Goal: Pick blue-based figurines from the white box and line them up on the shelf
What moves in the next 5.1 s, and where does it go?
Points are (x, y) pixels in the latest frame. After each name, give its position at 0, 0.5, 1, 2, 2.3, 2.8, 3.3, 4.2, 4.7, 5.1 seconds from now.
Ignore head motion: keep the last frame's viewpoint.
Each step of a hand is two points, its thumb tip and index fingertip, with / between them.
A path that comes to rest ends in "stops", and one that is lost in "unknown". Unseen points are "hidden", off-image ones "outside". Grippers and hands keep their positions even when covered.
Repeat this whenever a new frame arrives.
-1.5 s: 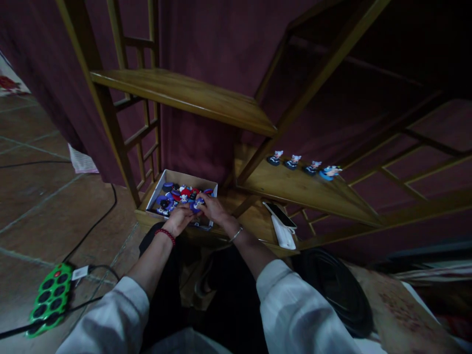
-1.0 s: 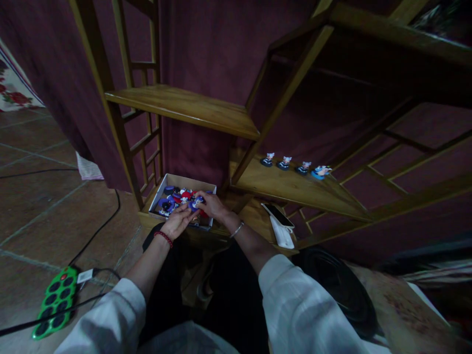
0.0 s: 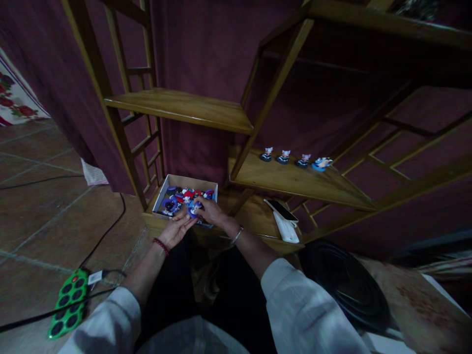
right hand: (195, 212)/(192, 205) (193, 210)/(191, 204) (193, 209)/(192, 203) (194, 210)/(191, 207) (195, 211)/(194, 209) (195, 211)/(197, 210) (197, 214)/(200, 214) (195, 211)/(196, 208) (196, 210)/(196, 202) (196, 211)/(197, 202)

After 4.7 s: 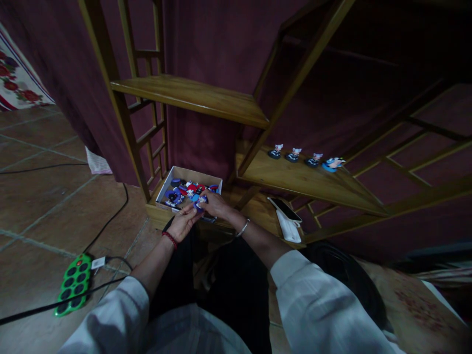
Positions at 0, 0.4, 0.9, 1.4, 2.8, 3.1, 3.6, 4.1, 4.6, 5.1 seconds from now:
white figurine with purple-blue base: (201, 204) (202, 203) (202, 203) (201, 204) (200, 207) (200, 206) (200, 206) (196, 211) (202, 205) (228, 200)
left hand: (197, 211)/(198, 203) (197, 211)/(198, 203) (198, 210)/(199, 205) (198, 211)/(199, 206) (197, 213)/(198, 208) (197, 213)/(197, 206) (197, 213)/(198, 207) (193, 219)/(192, 213) (199, 214)/(199, 207) (224, 210)/(225, 201)
right hand: (200, 205)/(200, 197) (200, 205)/(201, 197) (200, 205)/(200, 198) (200, 207)/(197, 200) (200, 209)/(197, 203) (199, 208)/(197, 204) (198, 209)/(197, 203) (195, 214)/(192, 207) (201, 207)/(197, 198) (228, 203)/(222, 194)

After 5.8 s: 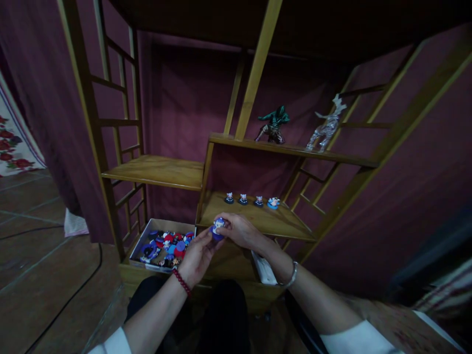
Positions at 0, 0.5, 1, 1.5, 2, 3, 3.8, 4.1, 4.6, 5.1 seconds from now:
white figurine with purple-blue base: (218, 228) (230, 221) (232, 217) (230, 216) (226, 219) (227, 210) (231, 207) (235, 209) stops
left hand: (214, 235)/(215, 228) (226, 227)/(227, 222) (229, 221)/(230, 217) (227, 223)/(228, 218) (223, 224)/(224, 220) (224, 216)/(224, 212) (230, 212)/(231, 208) (233, 215)/(235, 211) (238, 218)/(239, 214) (232, 217)/(233, 209)
right hand: (218, 230)/(214, 225) (229, 223)/(225, 215) (231, 218)/(228, 212) (228, 219)/(225, 213) (225, 221)/(223, 215) (225, 213)/(223, 205) (232, 211)/(229, 204) (234, 219)/(231, 210) (238, 222)/(236, 213) (235, 218)/(235, 207)

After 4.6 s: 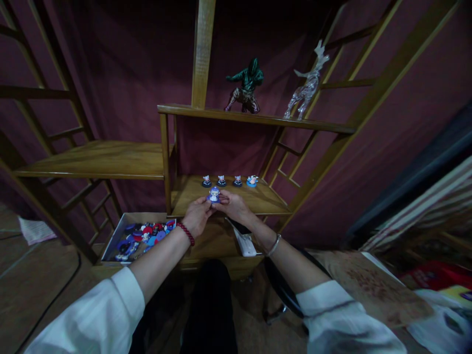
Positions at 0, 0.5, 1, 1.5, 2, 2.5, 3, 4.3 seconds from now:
left hand: (212, 202)/(213, 198) (207, 202)/(207, 193) (204, 203)/(207, 190) (203, 203)/(206, 189) (202, 203)/(206, 189) (201, 204)/(206, 190) (198, 203)/(206, 195) (199, 203)/(206, 195)
right hand: (212, 206)/(211, 197) (211, 202)/(210, 189) (207, 198)/(206, 185) (207, 199)/(206, 185) (206, 198)/(205, 185) (210, 198)/(207, 186) (215, 190)/(207, 185) (211, 201)/(209, 187)

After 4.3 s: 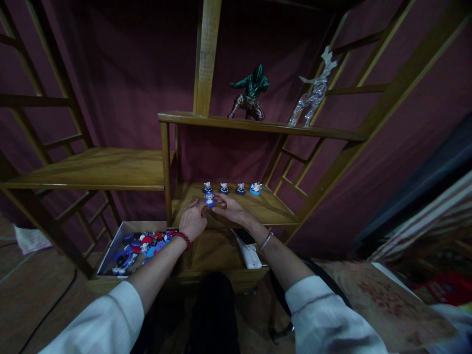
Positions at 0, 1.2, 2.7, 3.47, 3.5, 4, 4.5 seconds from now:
left hand: (201, 213)/(208, 204) (201, 216)/(207, 205) (174, 254)/(181, 251) (146, 270)/(153, 265) (146, 271)/(153, 266) (142, 274)/(147, 270) (136, 270)/(137, 271)
right hand: (213, 210)/(212, 196) (213, 208)/(212, 196) (179, 256)/(171, 247) (152, 268)/(145, 259) (152, 268)/(145, 258) (147, 271)/(143, 263) (150, 269)/(144, 265)

